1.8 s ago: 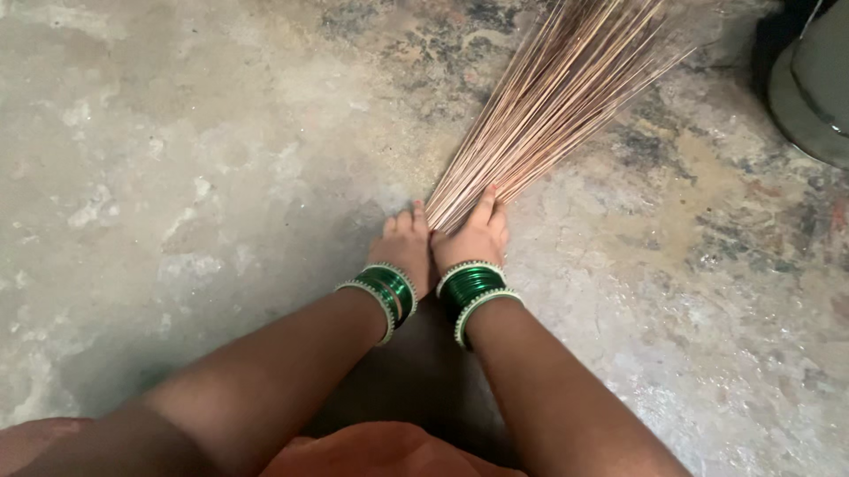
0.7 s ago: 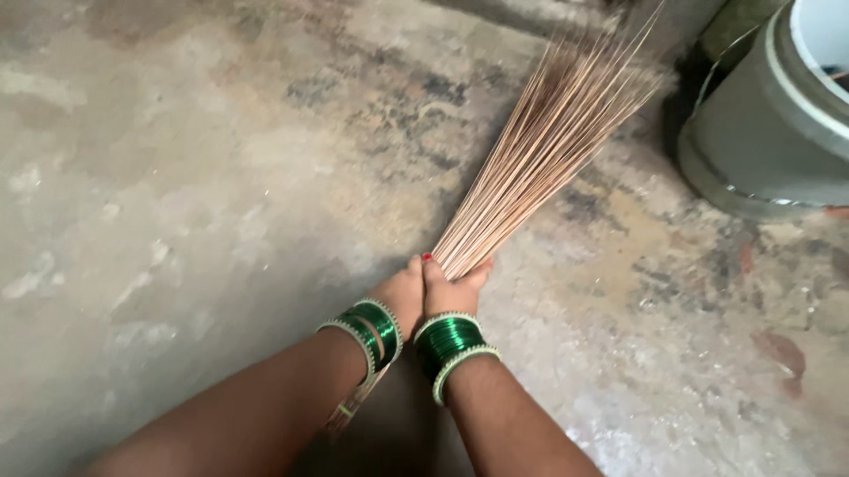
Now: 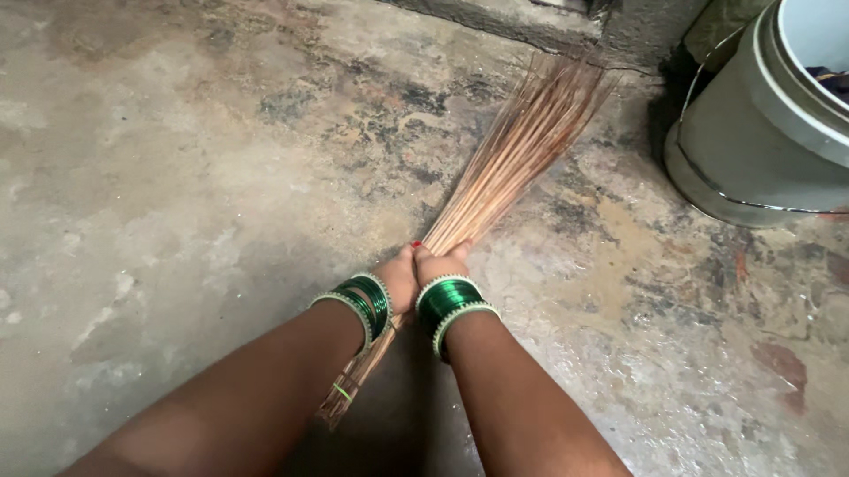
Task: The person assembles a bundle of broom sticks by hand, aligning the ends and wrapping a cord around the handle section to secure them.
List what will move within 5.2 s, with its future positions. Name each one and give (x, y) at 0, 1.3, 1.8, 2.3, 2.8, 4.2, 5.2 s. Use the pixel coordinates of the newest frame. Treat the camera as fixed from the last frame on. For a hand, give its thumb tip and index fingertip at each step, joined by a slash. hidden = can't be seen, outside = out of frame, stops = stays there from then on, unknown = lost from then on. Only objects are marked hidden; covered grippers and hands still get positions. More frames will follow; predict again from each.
bundle of brown broom sticks: (454, 233) (439, 196) (456, 222) (372, 204) (391, 205) (373, 229) (483, 268)
left hand: (434, 279)/(413, 246) (453, 253)/(432, 204) (437, 299)/(432, 255) (374, 281)/(349, 237) (372, 309)/(363, 241) (377, 302)/(359, 265) (464, 339)/(459, 302)
right hand: (418, 248)/(477, 239) (405, 214)/(440, 209) (427, 241)/(496, 202) (343, 235)/(395, 178) (361, 239)/(428, 175) (343, 259)/(391, 202) (444, 289)/(504, 248)

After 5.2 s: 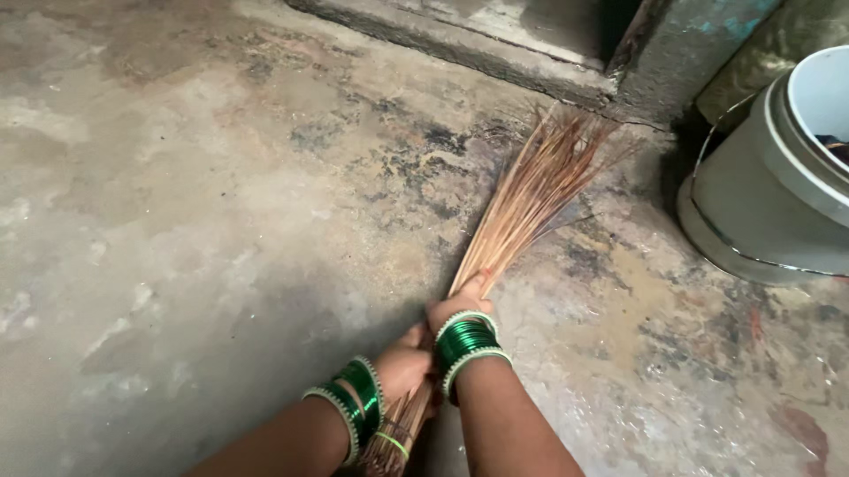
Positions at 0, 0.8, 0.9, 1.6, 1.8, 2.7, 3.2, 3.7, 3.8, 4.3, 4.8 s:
bundle of brown broom sticks: (471, 286) (404, 236) (389, 230) (502, 255) (483, 257) (387, 211) (407, 209) (471, 291) (448, 292) (377, 252) (407, 232)
left hand: (446, 354)/(447, 319) (412, 294)/(403, 260) (404, 283)/(389, 243) (460, 336)/(464, 286) (447, 335)/(450, 292) (394, 264)/(395, 237) (411, 283)/(399, 232) (433, 372)/(441, 326) (415, 375)/(415, 331) (375, 313)/(374, 278) (399, 301)/(388, 248)
right hand: (432, 305)/(493, 268) (380, 251)/(424, 200) (369, 244)/(412, 189) (459, 273)/(531, 240) (439, 279)/(502, 249) (362, 227)/(408, 183) (386, 228)/(441, 164) (430, 311)/(500, 282) (407, 314)/(469, 280) (350, 267)/(399, 220) (379, 245)/(442, 191)

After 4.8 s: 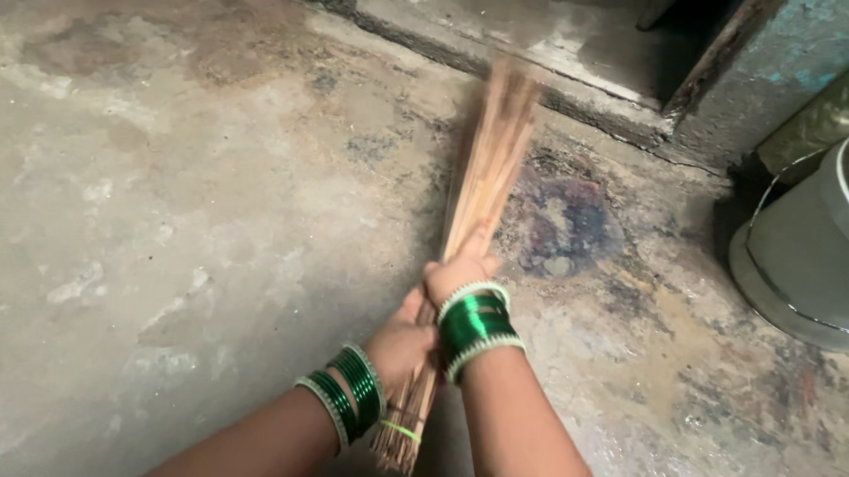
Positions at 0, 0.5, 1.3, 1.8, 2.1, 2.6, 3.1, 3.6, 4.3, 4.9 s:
bundle of brown broom sticks: (460, 258) (488, 325) (451, 271) (491, 281) (547, 289) (614, 276) (507, 262) (469, 256) (431, 265) (376, 226)
left hand: (450, 329)/(440, 273) (446, 405)/(453, 355) (418, 251)/(417, 256) (528, 260)/(526, 279) (590, 252)/(593, 276) (639, 244)/(644, 250) (532, 250)/(546, 259) (477, 233)/(489, 248) (441, 273)/(452, 283) (378, 203)/(394, 209)
right hand: (430, 269)/(497, 221) (446, 341)/(516, 316) (416, 285)/(485, 248) (448, 287)/(527, 253) (523, 289)/(617, 258) (587, 283)/(689, 251) (470, 272)/(553, 251) (431, 271)/(508, 211) (386, 293)/(462, 258) (350, 246)/(403, 191)

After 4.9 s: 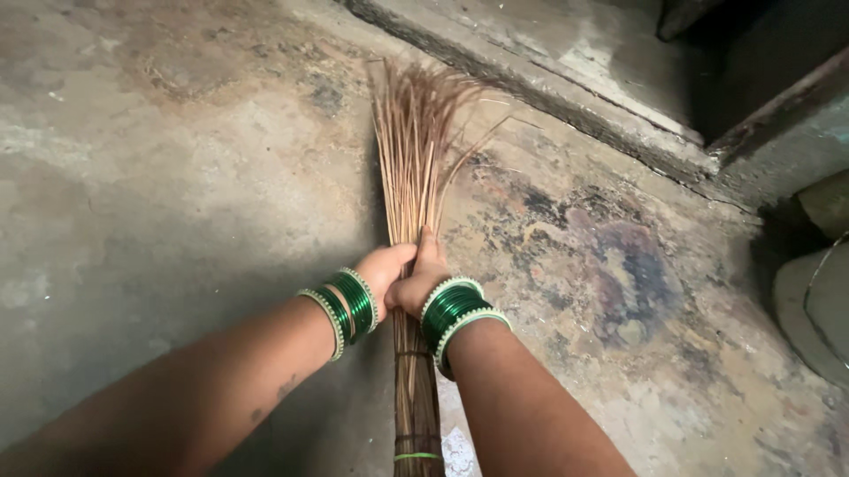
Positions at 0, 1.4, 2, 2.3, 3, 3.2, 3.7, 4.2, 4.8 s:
bundle of brown broom sticks: (414, 272) (400, 251) (458, 265) (479, 315) (423, 274) (426, 266) (531, 314) (489, 326) (426, 275)
left hand: (417, 246)/(432, 250) (399, 226)/(414, 235) (468, 244)/(481, 243) (488, 312)/(496, 315) (420, 245)/(435, 251) (426, 235)/(442, 236) (534, 323)/(547, 322) (489, 338)/(493, 347) (422, 252)/(435, 258)
right hand: (390, 299)/(436, 226) (376, 275)/(415, 206) (422, 293)/(489, 227) (440, 343)/(513, 302) (402, 299)/(429, 227) (405, 292)/(436, 212) (482, 357)/(557, 304) (444, 367)/(504, 320) (410, 309)/(432, 236)

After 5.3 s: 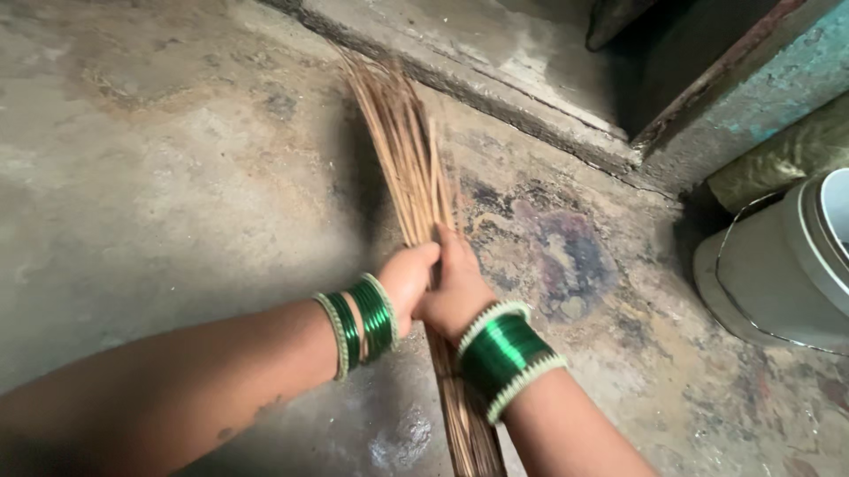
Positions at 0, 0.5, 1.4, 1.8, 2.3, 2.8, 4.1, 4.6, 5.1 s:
bundle of brown broom sticks: (435, 272) (463, 322) (360, 269) (388, 271) (370, 251) (360, 251) (312, 273) (270, 256) (379, 314)
left hand: (437, 245)/(456, 249) (466, 338)/(472, 344) (360, 232)/(377, 233) (383, 218)/(404, 225) (373, 187)/(394, 192) (367, 214)/(388, 221) (311, 266)/(327, 269) (273, 235)/(293, 233) (383, 303)/(404, 317)
right hand: (410, 305)/(445, 222) (414, 375)/(478, 315) (331, 292)/(361, 216) (354, 283)/(395, 201) (335, 257)/(395, 182) (329, 259)/(394, 191) (285, 300)/(339, 245) (251, 278)/(291, 209) (345, 327)/(427, 276)

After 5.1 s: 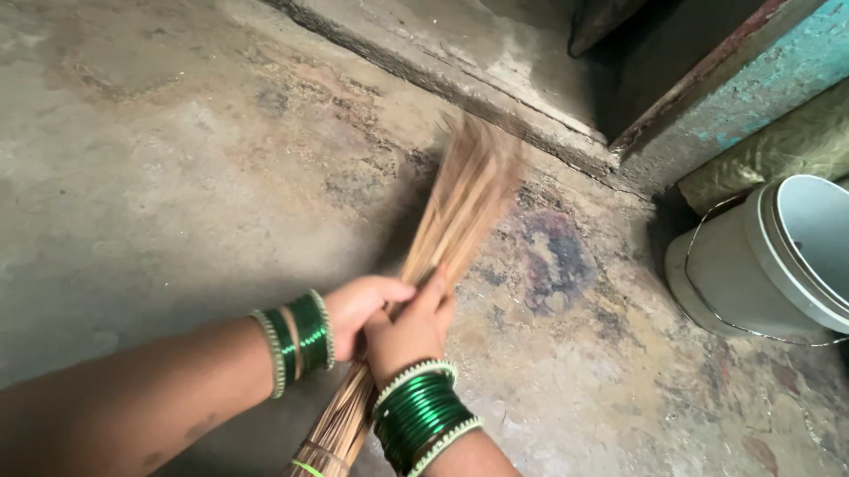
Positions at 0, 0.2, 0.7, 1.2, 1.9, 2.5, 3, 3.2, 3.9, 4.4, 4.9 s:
bundle of brown broom sticks: (406, 302) (402, 313) (320, 259) (311, 226) (394, 299) (316, 282) (337, 242) (338, 252) (346, 223) (357, 266) (290, 244)
left hand: (410, 291)/(429, 306) (404, 313)/(420, 323) (322, 256)/(336, 261) (312, 193)/(329, 196) (390, 292)/(408, 307) (310, 259)/(330, 266) (337, 209)/(360, 210) (345, 217)/(367, 222) (344, 204)/(361, 216) (334, 265)/(352, 274) (267, 246)/(281, 259)
right hand: (374, 313)/(453, 265) (368, 329)/(431, 295) (293, 287)/(336, 234) (284, 235)/(329, 163) (359, 319)/(414, 274) (286, 297)/(323, 244) (305, 252)/(335, 191) (307, 256)/(342, 201) (317, 245)/(362, 173) (315, 292)/(374, 230) (255, 277)/(313, 209)

